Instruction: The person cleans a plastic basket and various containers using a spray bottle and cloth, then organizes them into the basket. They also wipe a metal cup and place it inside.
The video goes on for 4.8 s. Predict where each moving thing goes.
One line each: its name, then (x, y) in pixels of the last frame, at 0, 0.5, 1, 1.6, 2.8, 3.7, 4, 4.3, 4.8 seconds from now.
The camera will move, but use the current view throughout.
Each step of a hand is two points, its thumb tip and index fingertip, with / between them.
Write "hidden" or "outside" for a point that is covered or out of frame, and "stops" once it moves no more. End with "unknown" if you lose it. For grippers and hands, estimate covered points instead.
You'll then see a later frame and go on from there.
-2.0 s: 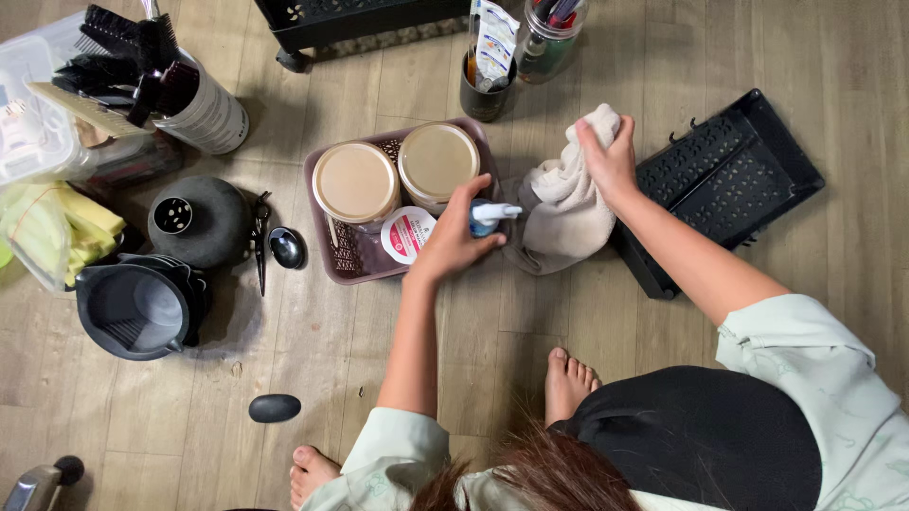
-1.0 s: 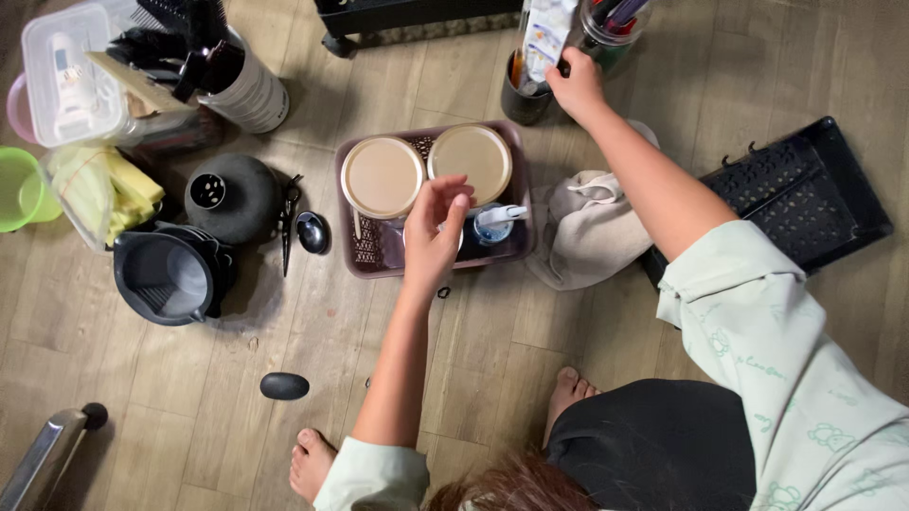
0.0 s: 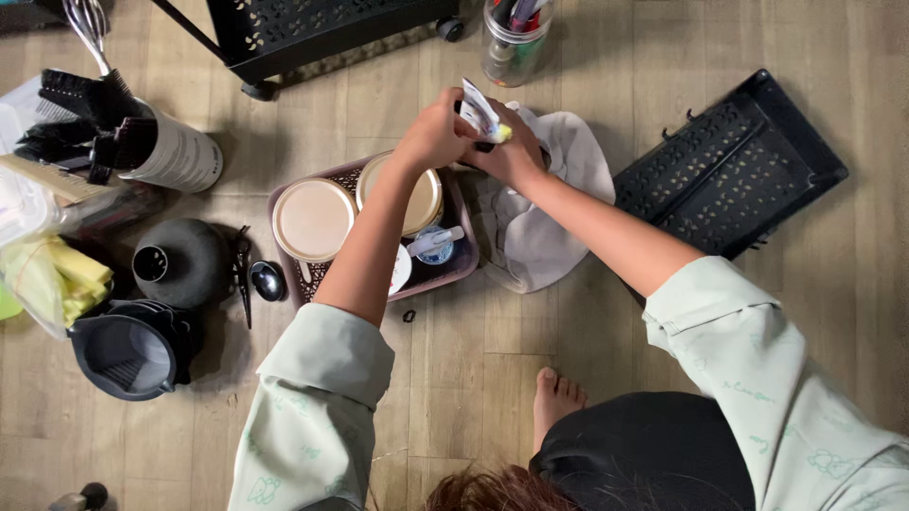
beige cloth: (540, 227) (540, 227) (540, 227) (540, 227) (540, 227) (651, 210) (548, 170) (602, 147) (592, 241)
black metal cup: (476, 145) (495, 142) (502, 122) (497, 106) (464, 78) (547, 154) (544, 134) (553, 143) (576, 184)
blue and white tube: (479, 109) (509, 83) (672, 39) (592, 113) (578, 117) (621, 219) stops
orange toothbrush: (500, 133) (531, 107) (636, 68) (569, 93) (594, 108) stops
thin yellow tool: hidden hidden (598, 49) (574, 66) stops
left hand: (462, 139)/(461, 97) (484, 181)/(473, 88) (489, 165)/(488, 89) (496, 143)/(481, 65) (496, 113)/(420, 35) (516, 112)/(522, 92) (521, 119)/(529, 112) (557, 120)/(549, 101) (591, 182)/(543, 141)
right hand: (455, 154)/(470, 103) (500, 102)/(505, 98) (676, 33)/(687, 27) (607, 108)/(599, 111) (610, 105)/(636, 90) (726, 190)/(700, 169) (523, 214)/(527, 168) (570, 171)/(597, 118) (635, 129)/(622, 162)

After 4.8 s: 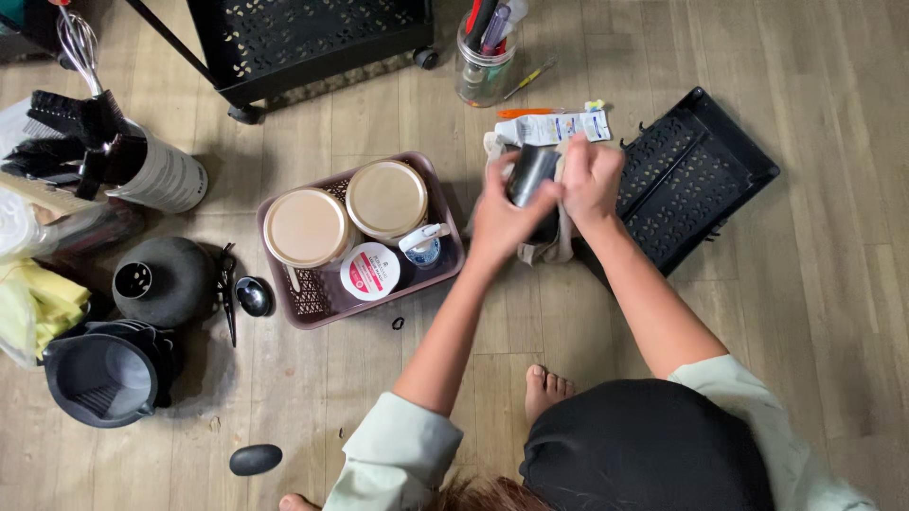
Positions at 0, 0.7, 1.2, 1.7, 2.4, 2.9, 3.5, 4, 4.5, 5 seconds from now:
beige cloth: (551, 234) (569, 202) (554, 159) (560, 206) (533, 261) (544, 258) (533, 243) (530, 186) (505, 190) (513, 191)
black metal cup: (531, 180) (532, 218) (518, 180) (535, 168) (530, 180) (507, 184) (514, 188) (572, 197) (563, 208) (559, 271)
left hand: (546, 183)/(502, 153) (517, 188)/(526, 170) (525, 184)/(509, 168) (499, 183)/(502, 158) (473, 171)/(506, 158) (485, 165)/(488, 167) (475, 183)/(484, 183) (518, 191)/(540, 194) (574, 251)/(532, 205) (534, 290)/(517, 270)
right hand: (580, 136)/(573, 167) (582, 155)/(572, 182) (560, 159)/(567, 136) (572, 190)/(576, 159) (532, 212)/(558, 178) (523, 237)/(534, 191) (524, 209)/(536, 199) (617, 149)/(573, 163) (585, 158)/(548, 174) (539, 205)/(541, 200)

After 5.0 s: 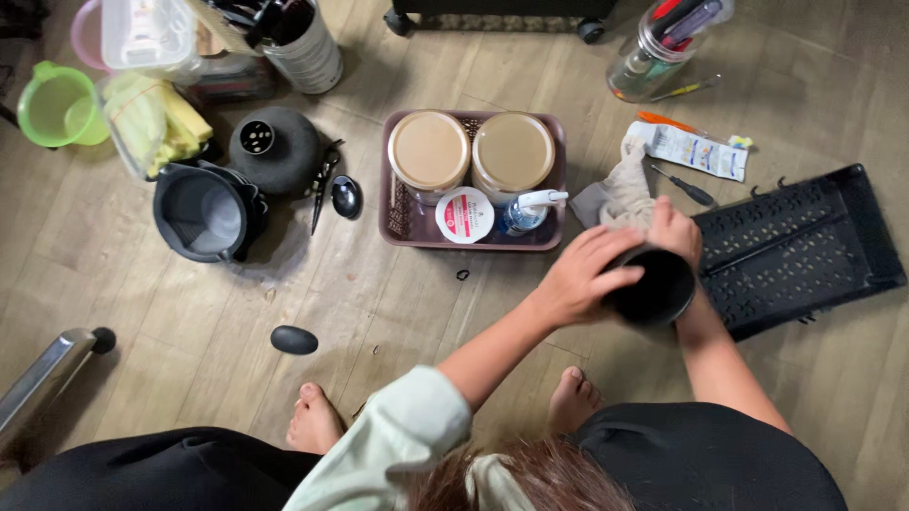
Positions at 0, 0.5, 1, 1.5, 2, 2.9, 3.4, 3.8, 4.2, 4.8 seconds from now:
mauve plastic basket: (473, 180) (473, 180) (473, 180) (473, 180) (473, 180) (473, 180) (473, 180) (473, 180) (484, 183) (454, 136)
beige cloth: (622, 194) (626, 235) stops
black metal cup: (650, 285) (402, 219) (404, 208) (414, 209) (411, 209) (430, 213) (428, 215) (437, 192) stops
small white tub with red label: (464, 214) (464, 214) (463, 213) (462, 212) (458, 226) (483, 219) (483, 151) stops
jar with gold lid: (429, 149) (429, 149) (429, 149) (429, 149) (431, 148) (419, 107) stops
left hand: (630, 291)/(636, 263) (440, 230)/(369, 219) (442, 226)/(372, 206) (450, 229)/(381, 198) (446, 224)/(380, 199) (451, 240)/(403, 191) (444, 228)/(407, 187) (414, 167)/(397, 150) (430, 167)/(410, 143) (403, 188)/(381, 182)
right hand: (644, 218)/(645, 214) (538, 239)/(541, 244) (450, 234)/(454, 222) (455, 223)/(456, 160) (458, 193)/(457, 170) (478, 225)/(477, 212) (444, 225)/(446, 199) (453, 229)/(454, 218) (567, 239)/(575, 228) (518, 180)/(509, 167)

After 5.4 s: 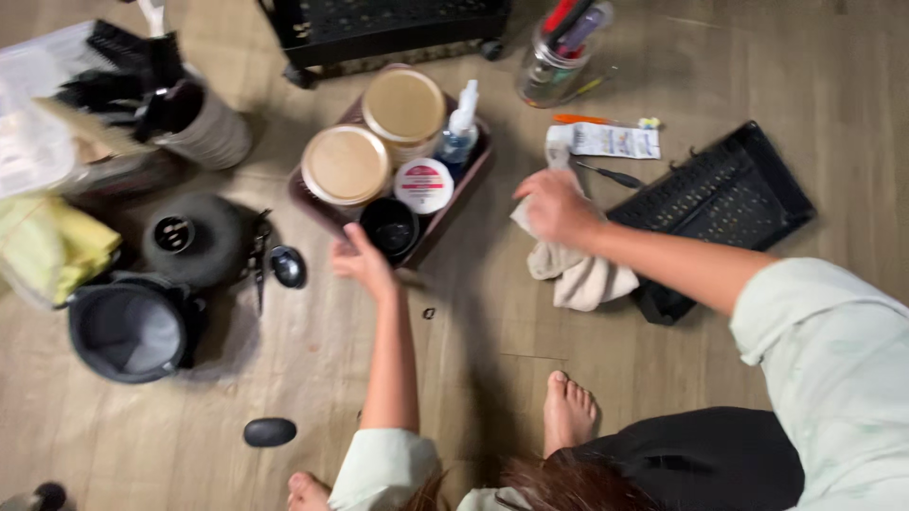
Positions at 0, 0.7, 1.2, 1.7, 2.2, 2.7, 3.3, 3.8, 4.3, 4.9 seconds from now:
blue and white tube: (608, 141) (633, 127) (520, 144) (332, 163) (360, 201) (349, 186) stops
orange toothbrush: (599, 121) (599, 121) (599, 121) (599, 121) (599, 121) (599, 121) (599, 121) (618, 94) (572, 130) (487, 182)
thin yellow tool: (588, 85) (588, 85) (588, 85) (588, 85) (588, 85) (588, 85) (588, 85) (570, 109) (545, 142) (354, 242)
small black-handled tool: (612, 175) (612, 175) (612, 175) (612, 175) (612, 158) (402, 196) (408, 220) stops
left hand: (352, 225)/(344, 240) (536, 202)/(529, 191) (512, 153)/(525, 146) (345, 185)/(328, 179) (345, 214)/(298, 204) (349, 227)/(345, 218) (525, 239)/(531, 228) (536, 228)/(542, 217) (509, 214)/(493, 190) (339, 249)/(331, 241)
right hand: (533, 203)/(525, 197) (580, 138)/(574, 120) (529, 198)/(516, 208) (604, 95)/(604, 95) (595, 158)/(590, 157) (402, 211)/(391, 188) (593, 136)/(594, 101) (594, 102)/(593, 103) (545, 132)/(550, 130) (482, 187)/(481, 175)

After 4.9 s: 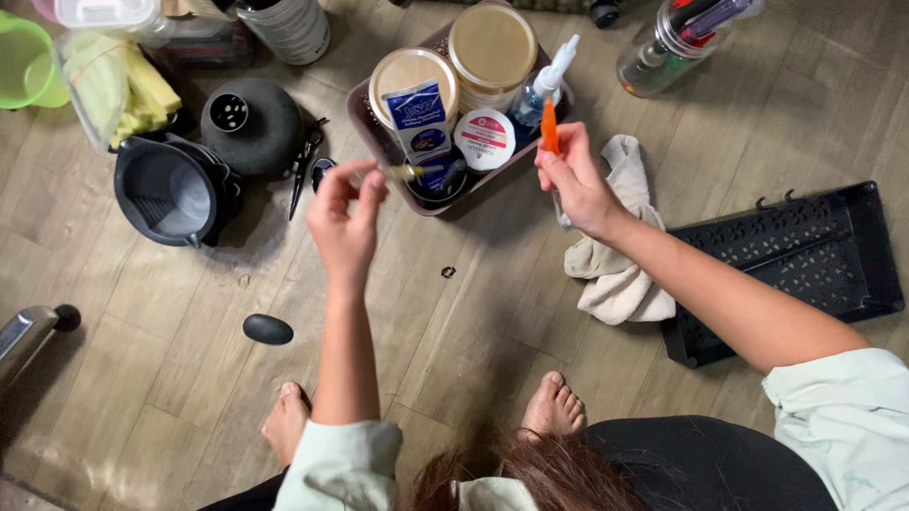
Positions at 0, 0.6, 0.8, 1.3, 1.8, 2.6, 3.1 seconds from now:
mauve plastic basket: (460, 111) (460, 111) (460, 111) (460, 108) (484, 97) (472, 98) (475, 112)
orange toothbrush: (551, 149) (407, 125) (393, 156) (394, 127) stops
left hand: (381, 176)/(375, 165) (372, 159)/(352, 143) (368, 159)/(349, 146) (390, 161)/(380, 151) (385, 101)/(379, 90) (375, 105)/(379, 118) (388, 120)/(393, 127)
right hand: (543, 156)/(546, 143) (408, 166)/(402, 159) (418, 198)/(412, 185) (580, 135)/(583, 115) (581, 128)/(584, 135) (553, 118)/(558, 117) (546, 170)/(540, 185)

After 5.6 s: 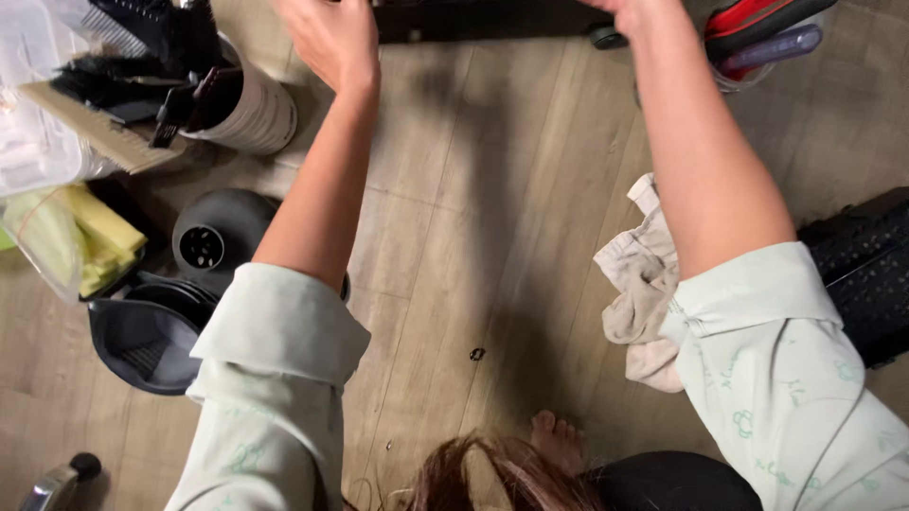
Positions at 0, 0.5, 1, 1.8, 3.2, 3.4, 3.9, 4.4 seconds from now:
mauve plastic basket: hidden hidden (465, 2) (500, 1) hidden hidden hidden hidden
clear jar of tools: (736, 54) (736, 54) (736, 54) (707, 104) (444, 291) (442, 282) (436, 287) (449, 281)
slim clear plastic case: hidden hidden hidden (771, 75) (448, 253) (448, 253) (455, 186) (524, 132)
left hand: outside outside outside (542, 259)/(516, 223) (487, 290)/(395, 258) (491, 304)/(385, 251) (477, 293)/(394, 250) (461, 285)/(419, 256)

